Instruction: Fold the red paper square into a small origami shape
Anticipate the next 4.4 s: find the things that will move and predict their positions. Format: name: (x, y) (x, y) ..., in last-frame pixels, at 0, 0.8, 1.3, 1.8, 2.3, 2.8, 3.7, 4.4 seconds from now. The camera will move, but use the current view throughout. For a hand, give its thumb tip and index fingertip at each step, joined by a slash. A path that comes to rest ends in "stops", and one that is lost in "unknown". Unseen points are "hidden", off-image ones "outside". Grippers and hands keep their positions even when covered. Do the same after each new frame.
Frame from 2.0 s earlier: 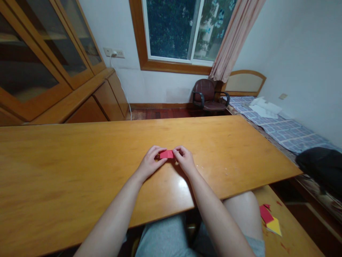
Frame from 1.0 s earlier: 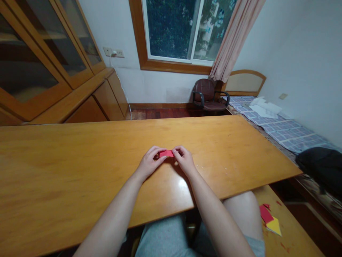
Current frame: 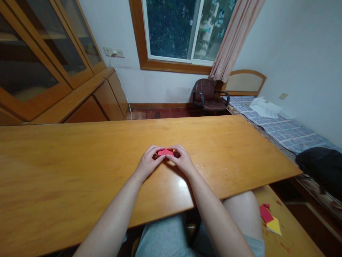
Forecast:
left hand: (165, 155)/(165, 150) (164, 156)/(166, 151) (162, 155)/(162, 148) (161, 152)/(161, 147) (162, 153)/(161, 146) (159, 156)/(168, 155) (164, 156)/(163, 155) (163, 154)/(160, 146)
right hand: (167, 156)/(168, 151) (171, 152)/(169, 154) (171, 152)/(169, 155) (171, 152)/(169, 154) (172, 153)/(173, 148) (175, 150)/(175, 149) (170, 156)/(168, 155) (170, 155)/(173, 148)

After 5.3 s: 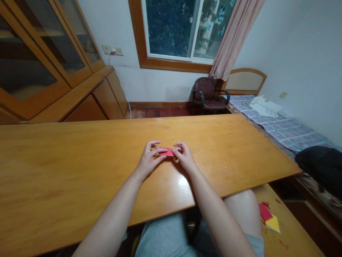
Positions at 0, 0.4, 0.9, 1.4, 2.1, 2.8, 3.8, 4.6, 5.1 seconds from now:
left hand: (164, 155)/(166, 152) (164, 154)/(165, 154) (165, 154)/(164, 156) (161, 152)/(161, 154) (160, 150)/(160, 152) (166, 157)/(166, 149) (166, 155)/(166, 150) (161, 149)/(163, 153) (162, 151)/(162, 152)
right hand: (173, 150)/(175, 147) (173, 149)/(172, 151) (168, 154)/(167, 156) (172, 151)/(171, 154) (172, 150)/(171, 154) (173, 149)/(173, 154) (173, 148)/(172, 154) (170, 152)/(169, 154) (169, 154)/(168, 156)

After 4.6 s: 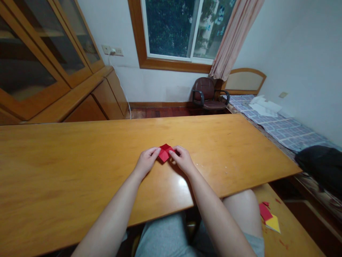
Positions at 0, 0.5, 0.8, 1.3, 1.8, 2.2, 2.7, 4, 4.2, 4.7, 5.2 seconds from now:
left hand: (160, 149)/(163, 153) (161, 151)/(162, 152) (160, 149)/(160, 151) (159, 149)/(159, 148) (159, 148)/(160, 149) (158, 148)/(159, 150) (158, 149)/(158, 147) (161, 151)/(156, 139) (163, 153)/(162, 148) (162, 153)/(162, 152) (164, 154)/(164, 154)
right hand: (170, 152)/(169, 154) (168, 154)/(168, 156) (170, 152)/(172, 145) (168, 156)/(166, 153) (169, 156)/(164, 153) (173, 153)/(168, 152) (173, 153)/(169, 151) (169, 153)/(168, 149) (169, 153)/(169, 148) (168, 154)/(168, 152) (168, 153)/(168, 154)

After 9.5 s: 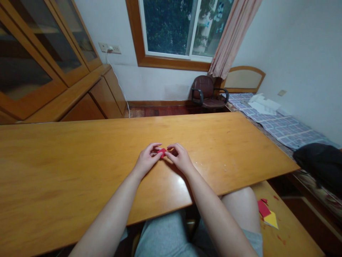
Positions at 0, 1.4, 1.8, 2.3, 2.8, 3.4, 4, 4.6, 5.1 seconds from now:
left hand: (162, 153)/(161, 145) (163, 153)/(161, 147) (162, 153)/(162, 150) (164, 153)/(163, 154) (163, 153)/(163, 154) (163, 153)/(161, 152) (164, 154)/(163, 156) stops

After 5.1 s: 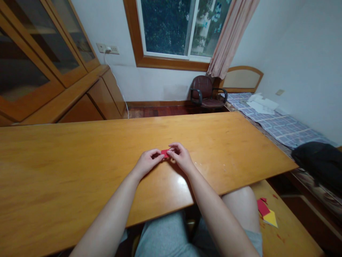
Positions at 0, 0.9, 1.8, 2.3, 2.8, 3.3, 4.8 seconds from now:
left hand: (165, 156)/(163, 159) (166, 157)/(165, 161) (164, 155)/(163, 156) (163, 154)/(162, 157) (162, 152)/(162, 154) (163, 155)/(162, 149) (165, 155)/(163, 159)
right hand: (168, 152)/(170, 147) (168, 153)/(170, 148) (166, 155)/(165, 157) (164, 157)/(164, 160) (165, 156)/(165, 158) (167, 153)/(166, 155) (167, 152)/(166, 152)

